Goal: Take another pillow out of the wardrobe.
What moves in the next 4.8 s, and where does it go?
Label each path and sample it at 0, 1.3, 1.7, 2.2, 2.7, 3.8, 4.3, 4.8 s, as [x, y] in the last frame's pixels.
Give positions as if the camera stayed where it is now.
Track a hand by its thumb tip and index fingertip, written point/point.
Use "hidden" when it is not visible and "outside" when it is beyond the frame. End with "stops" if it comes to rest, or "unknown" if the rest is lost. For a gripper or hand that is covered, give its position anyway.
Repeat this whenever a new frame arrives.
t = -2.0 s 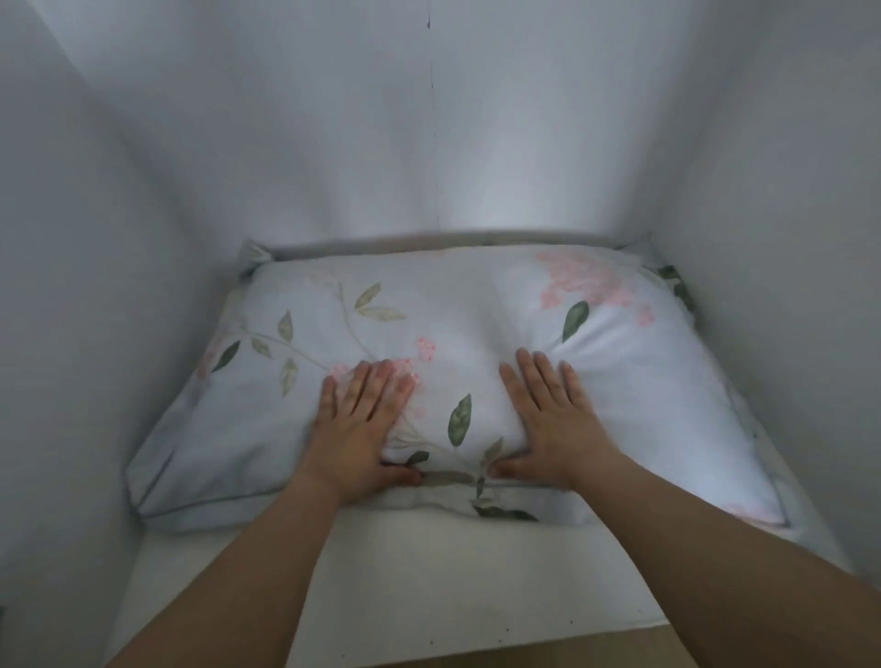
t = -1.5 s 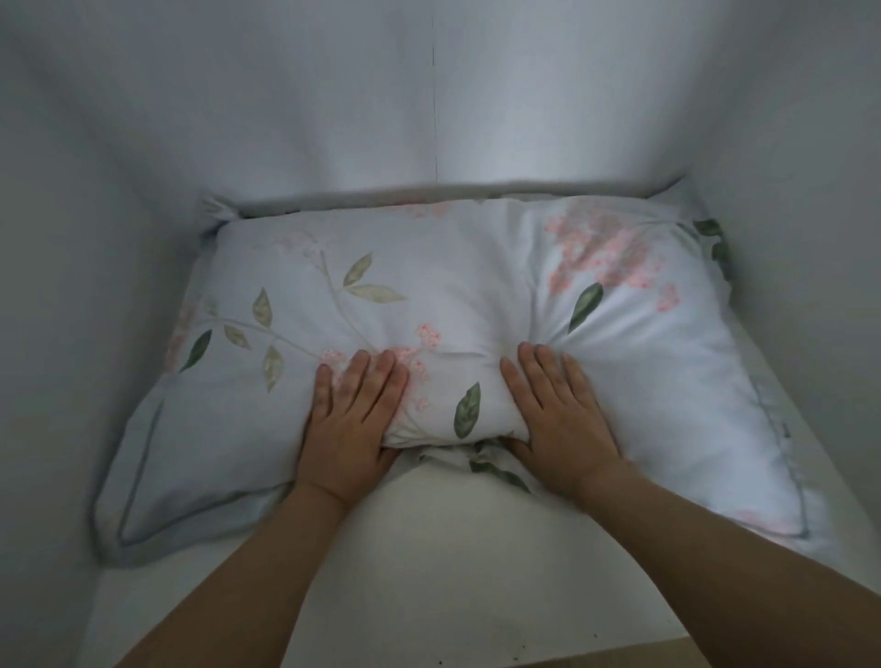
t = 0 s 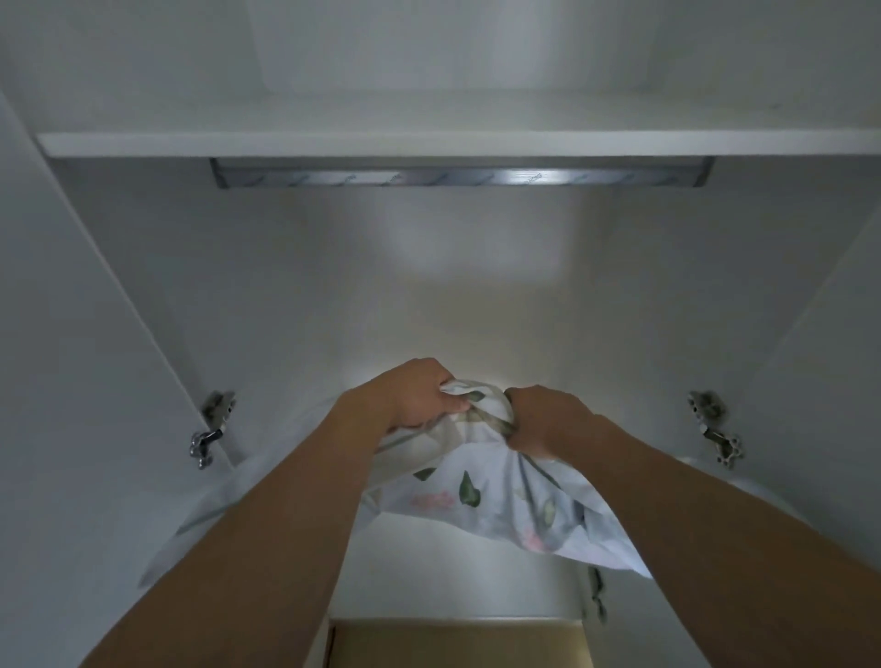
white floral pillow: [461, 482] outside [512, 649] [606, 543] [585, 518] outside hidden outside
white wardrobe door with black knob: [69, 399] outside [148, 398] [284, 256] [263, 223] [346, 269] stops
white wardrobe door with black knob: [823, 399] [823, 399] [823, 399] [823, 399] [823, 399] [823, 399] outside outside
left hand: [469, 399]/[448, 413] outside [269, 587]/[204, 595] [480, 383]/[430, 316] [470, 353]/[433, 292] outside outside outside
right hand: [510, 432]/[508, 409] [387, 599]/[396, 551] [482, 570]/[485, 527] [561, 452]/[571, 441] [569, 451]/[580, 429] outside unknown

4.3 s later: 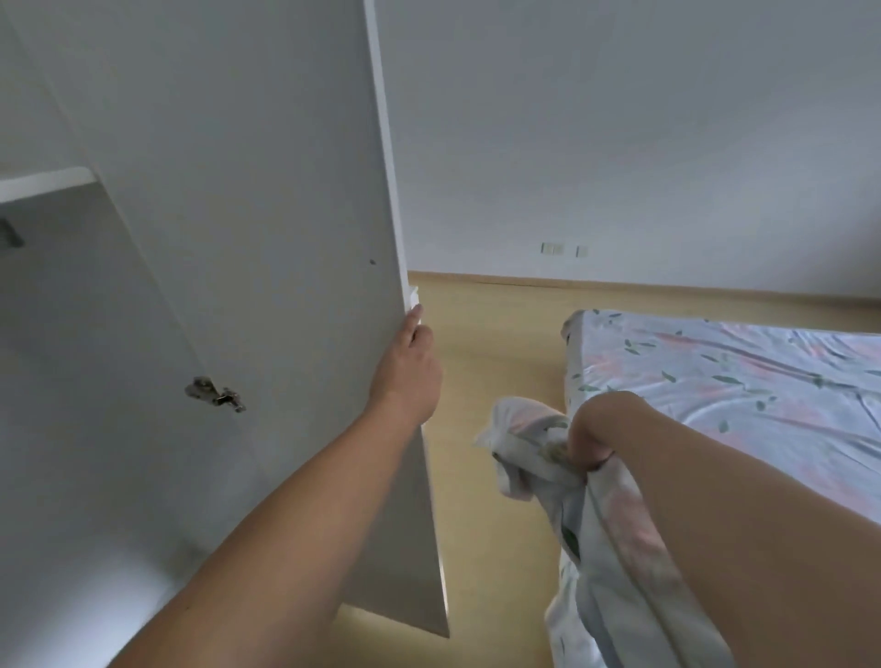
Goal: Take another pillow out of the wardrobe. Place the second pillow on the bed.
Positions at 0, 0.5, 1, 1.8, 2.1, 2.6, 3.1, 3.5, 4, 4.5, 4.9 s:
white floral pillow: [606, 544] [470, 542] [341, 577] [329, 540] [380, 498] [514, 380] [542, 297] [527, 238] [537, 205] [540, 180] [571, 175]
white wardrobe door with black knob: [275, 275] [210, 328] outside outside outside outside hidden hidden hidden hidden hidden
left hand: [423, 366]/[412, 358] [283, 461]/[309, 456] [8, 506]/outside [33, 475]/outside [294, 418]/[279, 378] [457, 311]/[458, 317] [520, 237]/[520, 240] [504, 190]/[507, 194] [517, 167]/[520, 170] [529, 149]/[530, 152] [566, 146]/[567, 149]
right hand: [581, 469]/[586, 453] [461, 485]/[457, 471] [304, 533]/[326, 499] [308, 490]/[316, 468] [374, 445]/[377, 430] [521, 335]/[525, 333] [573, 284]/[584, 267] [559, 216]/[558, 212] [560, 183]/[562, 184] [562, 165]/[564, 164] [593, 161]/[595, 160]

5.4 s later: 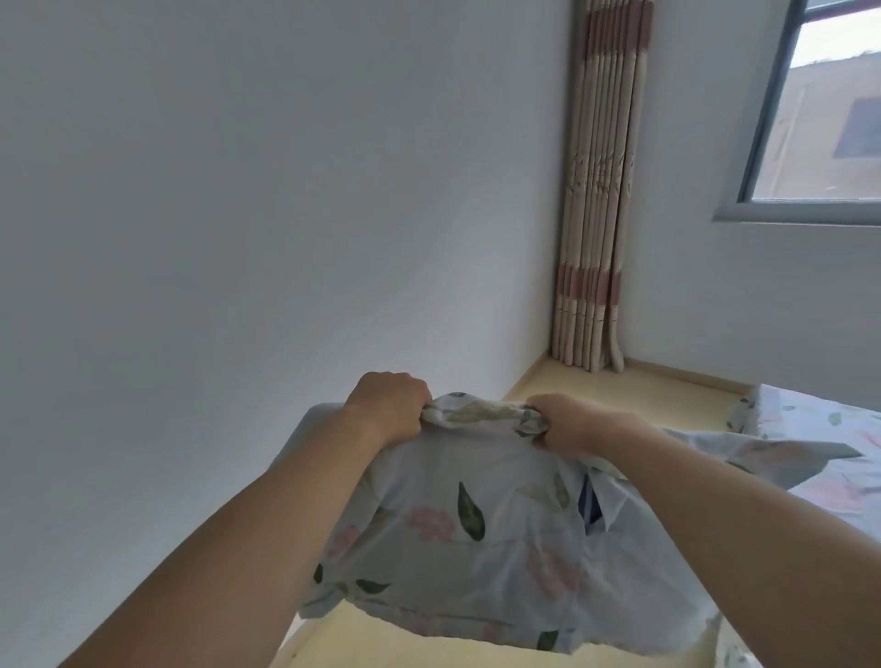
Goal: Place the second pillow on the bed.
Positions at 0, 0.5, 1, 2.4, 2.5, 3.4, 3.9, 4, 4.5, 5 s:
white floral pillow: [502, 523] [529, 369] [593, 298] [762, 240] [781, 237] outside outside outside outside outside
left hand: [404, 412]/[413, 421] [492, 302]/[496, 308] [570, 255]/[575, 262] [768, 213]/[770, 218] [790, 211]/[792, 215] outside outside outside outside outside
right hand: [535, 437]/[532, 431] [561, 333]/[562, 330] [621, 275]/[621, 274] [806, 232]/[802, 231] [825, 231]/[821, 228] outside outside outside outside outside

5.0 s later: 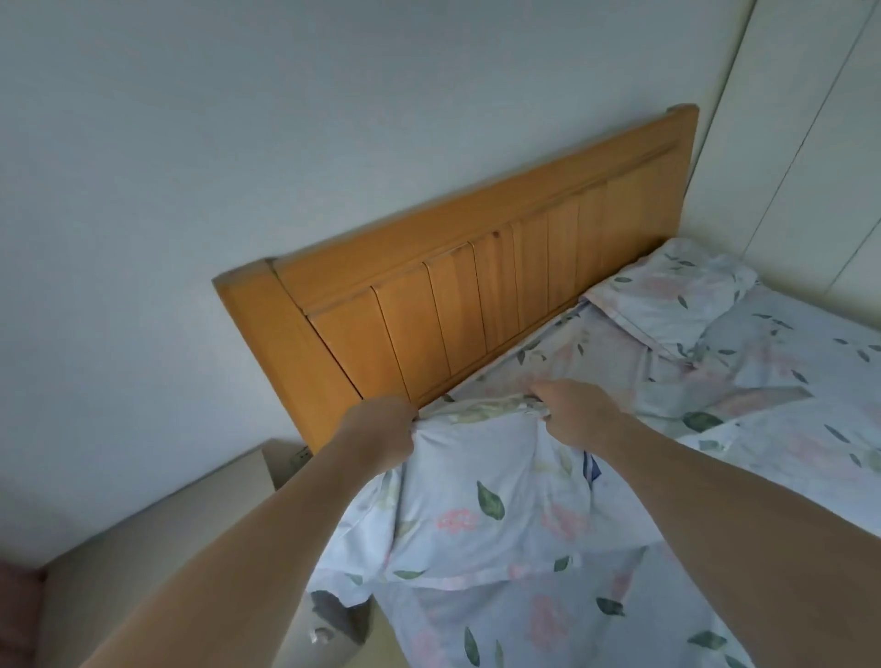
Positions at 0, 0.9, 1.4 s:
white floral pillow: [516, 496] [456, 469] [459, 466]
left hand: [392, 424]/[403, 436] [469, 555]/[473, 515] [470, 535]/[480, 515]
right hand: [553, 411]/[533, 403] [543, 517]/[528, 483] [537, 508]/[527, 476]

